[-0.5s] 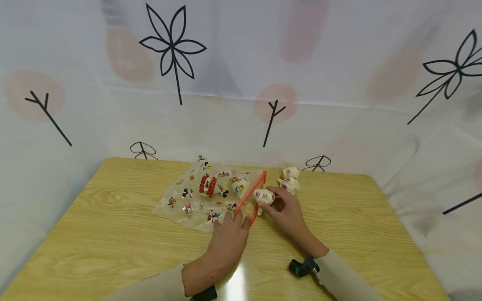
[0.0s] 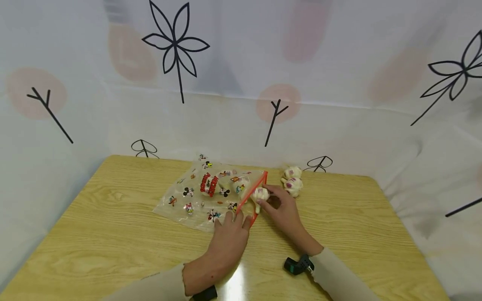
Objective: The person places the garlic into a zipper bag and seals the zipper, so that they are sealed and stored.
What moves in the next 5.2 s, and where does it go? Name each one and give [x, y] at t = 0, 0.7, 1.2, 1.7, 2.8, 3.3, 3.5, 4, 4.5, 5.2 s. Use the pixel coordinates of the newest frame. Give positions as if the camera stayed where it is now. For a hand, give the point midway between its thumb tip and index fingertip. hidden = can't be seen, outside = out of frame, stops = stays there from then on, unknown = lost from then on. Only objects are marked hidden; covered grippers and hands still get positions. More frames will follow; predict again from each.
white garlic bulb: [260, 196] [243, 187] [240, 186] stops
right hand: [267, 194] [260, 190] [258, 189] [256, 192] [267, 196] [273, 196] [278, 196] [290, 190] [299, 185] [297, 188]

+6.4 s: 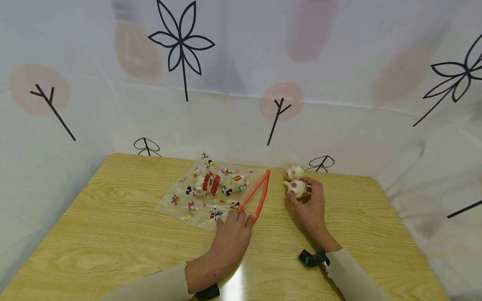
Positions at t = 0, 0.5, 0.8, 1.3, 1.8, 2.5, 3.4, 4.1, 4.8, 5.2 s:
white garlic bulb: [297, 188] [296, 188] [291, 188] [287, 190] [283, 193] [266, 195] [261, 190] [245, 184] [243, 182] [242, 183]
right hand: [302, 187] [300, 186] [297, 187] [294, 188] [290, 191] [273, 194] [267, 190] [261, 189] [255, 188] [258, 193]

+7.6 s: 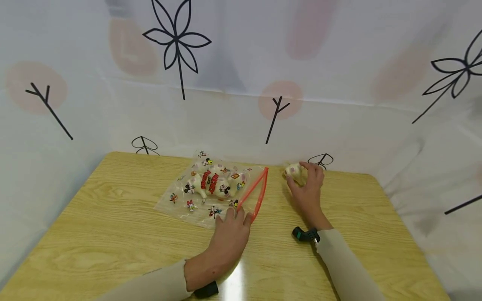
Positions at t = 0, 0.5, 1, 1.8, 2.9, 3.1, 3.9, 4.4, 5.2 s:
white garlic bulb: [293, 171] [293, 170] [291, 172] [291, 175] [287, 187] [285, 191] [276, 193] [269, 192] [258, 189]
right hand: [301, 171] [301, 168] [297, 171] [298, 174] [294, 187] [292, 190] [282, 193] [275, 192] [263, 189]

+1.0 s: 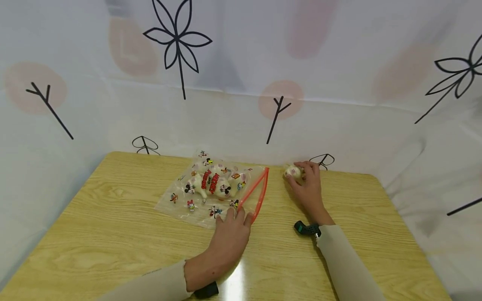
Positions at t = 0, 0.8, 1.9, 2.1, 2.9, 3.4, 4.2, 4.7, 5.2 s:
white garlic bulb: [292, 172] [292, 176] [288, 187] [286, 192] [276, 194] [270, 193] [259, 189] [258, 189] [255, 186]
right hand: [298, 172] [299, 175] [295, 187] [293, 190] [283, 194] [275, 193] [264, 189] [262, 189] [261, 186]

